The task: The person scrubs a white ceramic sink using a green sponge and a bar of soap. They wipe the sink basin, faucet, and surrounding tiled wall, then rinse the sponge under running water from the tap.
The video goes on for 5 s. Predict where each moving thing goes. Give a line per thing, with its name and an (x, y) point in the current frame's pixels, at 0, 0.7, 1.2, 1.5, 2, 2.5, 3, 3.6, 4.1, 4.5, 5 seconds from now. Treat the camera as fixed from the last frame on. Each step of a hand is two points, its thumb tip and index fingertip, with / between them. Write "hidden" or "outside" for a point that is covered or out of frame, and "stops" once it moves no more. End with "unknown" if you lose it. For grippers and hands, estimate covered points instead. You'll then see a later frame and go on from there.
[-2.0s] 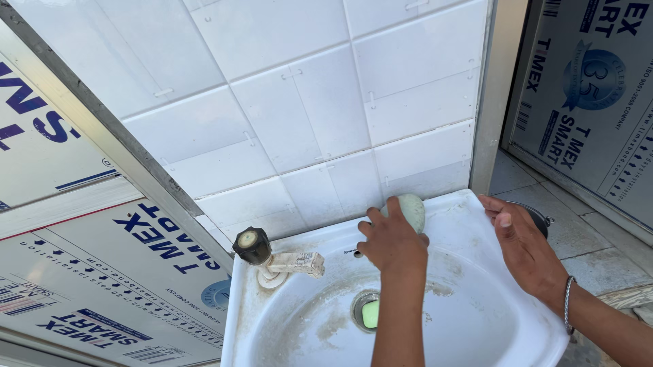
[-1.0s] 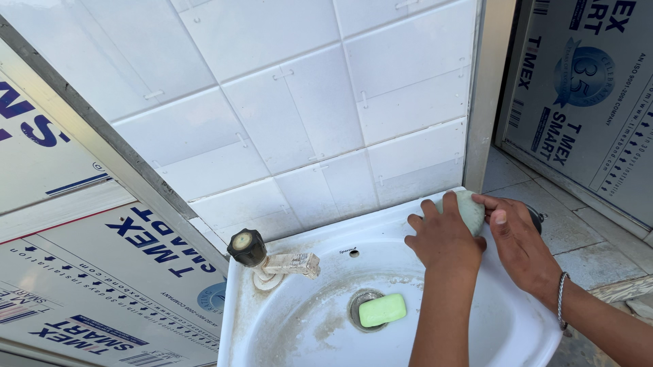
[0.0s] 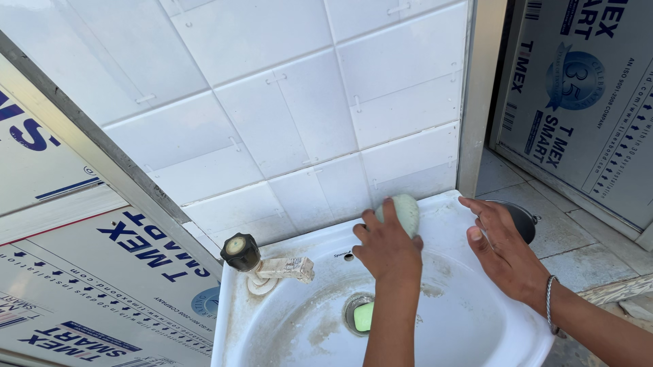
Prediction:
pale green oval scrub brush: (399, 217) (407, 215) (454, 226) (418, 212) (443, 233) (457, 222) (391, 242) (444, 236) (453, 229) (406, 231) (453, 221)
left hand: (419, 243)/(387, 201) (428, 241)/(395, 199) (465, 265)/(440, 210) (440, 240)/(407, 199) (464, 268)/(425, 218) (478, 249)/(443, 199) (423, 253)/(365, 226) (424, 241)/(403, 225) (422, 270)/(375, 243) (408, 274)/(370, 242) (406, 278)/(370, 241)
right hand: (473, 228)/(463, 201) (473, 227)/(465, 200) (471, 229)/(467, 198) (471, 231)/(468, 196) (473, 231)/(467, 196) (475, 226)/(470, 196) (470, 228)/(466, 198) (454, 247)/(463, 211) (449, 250)/(465, 223) (404, 262)/(398, 212) (444, 245)/(470, 208)

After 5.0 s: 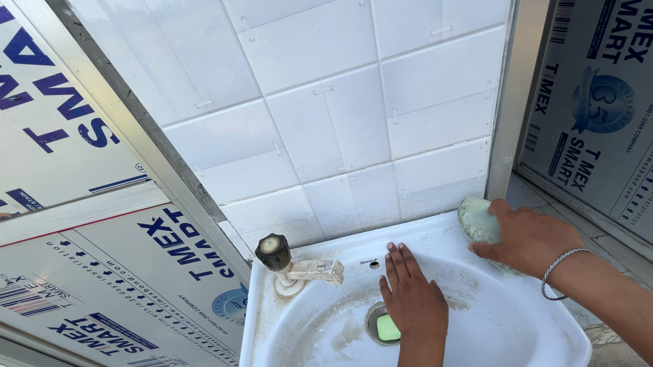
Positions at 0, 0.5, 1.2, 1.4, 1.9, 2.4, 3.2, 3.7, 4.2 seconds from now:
pale green oval scrub brush: (484, 230) (422, 240) (464, 226) (424, 241) (477, 231) (422, 239) (433, 231) (439, 237) (446, 228)
left hand: (433, 285)/(398, 247) (428, 284)/(397, 249) (426, 284)/(396, 248) (424, 275)/(391, 244) (394, 293)/(373, 246) (397, 291)/(376, 245) (395, 295)/(379, 243) (396, 294)/(381, 241) (392, 299)/(365, 251)
right hand: (475, 253)/(500, 219) (426, 273)/(413, 220) (456, 259)/(459, 208) (430, 275)/(417, 225) (473, 264)/(481, 219) (432, 278)/(417, 229) (445, 258)/(419, 218) (444, 266)/(425, 229) (448, 256)/(436, 217)

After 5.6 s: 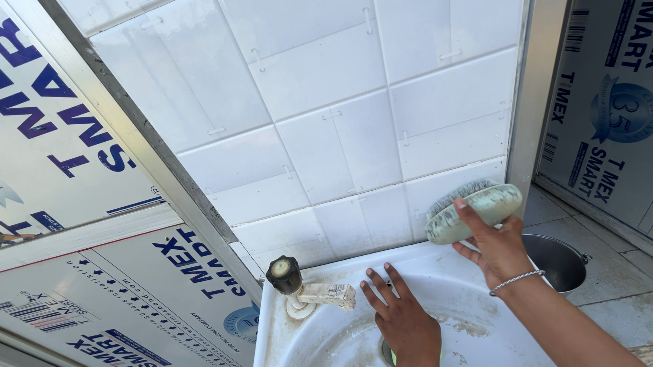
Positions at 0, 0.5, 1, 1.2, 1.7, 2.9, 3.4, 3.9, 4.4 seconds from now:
pale green oval scrub brush: (473, 212) (446, 234) (401, 245) (414, 244) (487, 187) (449, 215) (480, 173) (460, 209) (416, 195)
left hand: (411, 320)/(383, 267) (411, 318)/(385, 265) (419, 308)/(384, 270) (412, 313)/(382, 269) stops
right hand: (458, 205)/(482, 209) (449, 219)/(447, 232) (399, 237)/(401, 244) (418, 231)/(417, 250) (472, 182)/(521, 181) (448, 243)/(434, 209) (467, 206)/(469, 159) (455, 235)/(449, 198) (413, 225)/(403, 184)

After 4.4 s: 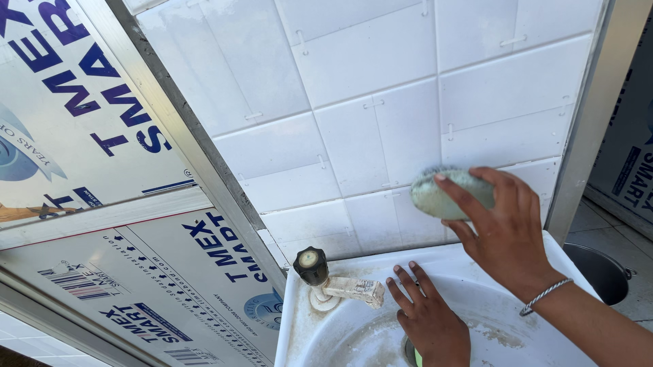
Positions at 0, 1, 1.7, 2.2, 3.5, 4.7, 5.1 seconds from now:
pale green oval scrub brush: (455, 195) (492, 221) (422, 246) (478, 240) (446, 205) (450, 236) (440, 246)
left hand: (437, 317)/(408, 266) (439, 318)/(410, 266) (435, 312)/(411, 268) (461, 280)/(441, 240) (482, 215)/(414, 196) (437, 254)/(475, 223) (426, 276)/(438, 228)
right hand: (448, 226)/(442, 182) (479, 255)/(490, 201) (423, 268)/(409, 231) (454, 239)/(496, 226) (496, 250)/(495, 263) stops

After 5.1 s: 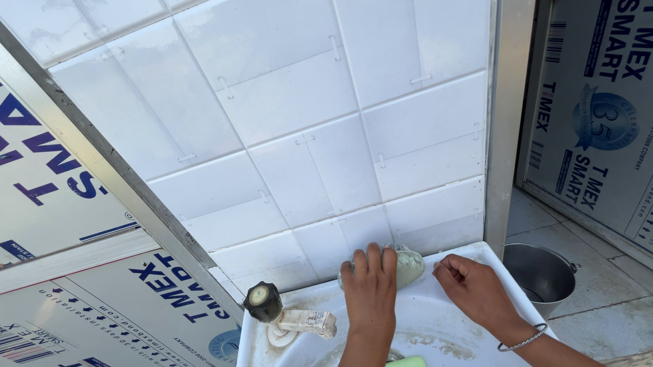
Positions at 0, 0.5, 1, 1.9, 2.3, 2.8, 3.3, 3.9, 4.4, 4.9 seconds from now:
pale green oval scrub brush: (386, 269) (350, 224) (363, 214) (371, 223) (318, 234) (284, 244) (399, 249) (379, 265) (352, 273) (412, 264)
left hand: (376, 300)/(382, 252) (364, 251)/(332, 211) (386, 237)/(342, 203) (403, 236)/(350, 210) (346, 247)/(291, 227) (314, 235)/(244, 249) (421, 272)/(392, 235) (394, 285)/(386, 245) (362, 292)/(361, 255) (426, 286)/(440, 248)
right hand: (436, 270)/(442, 282) (449, 267)/(442, 282) (446, 266)/(442, 281) (442, 271)/(440, 281) (444, 271)/(441, 282) (441, 272)/(439, 283) (442, 270)/(439, 278) (442, 272)/(440, 281) (456, 260)/(448, 259) (466, 251)/(458, 248)

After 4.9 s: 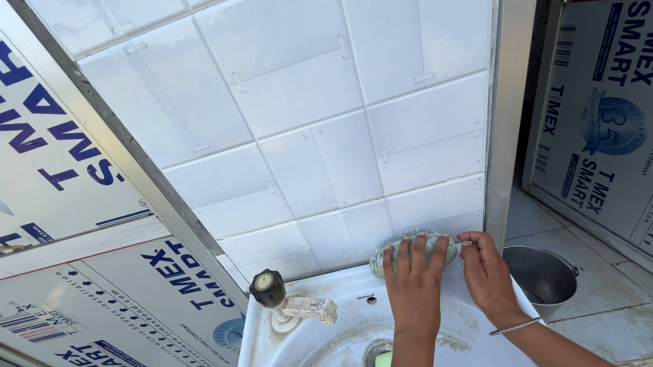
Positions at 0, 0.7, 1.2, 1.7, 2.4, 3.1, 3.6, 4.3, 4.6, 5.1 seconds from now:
pale green oval scrub brush: (412, 254) (422, 256) (423, 263) (412, 258) (348, 265) (350, 266) (432, 249) (380, 265) (402, 238) (401, 239)
left hand: (425, 276)/(440, 239) (427, 274)/(430, 229) (404, 341)/(386, 285) (372, 330)/(339, 283) (378, 324)/(336, 281) (364, 327)/(331, 279) stops
right hand: (466, 244)/(459, 240) (462, 238)/(459, 236) (440, 262)/(431, 239) (410, 272)/(422, 231) (343, 274)/(347, 243) (345, 274)/(352, 247) (423, 258)/(434, 232) (369, 286)/(376, 245) (394, 260)/(408, 219) (394, 264)/(398, 222)

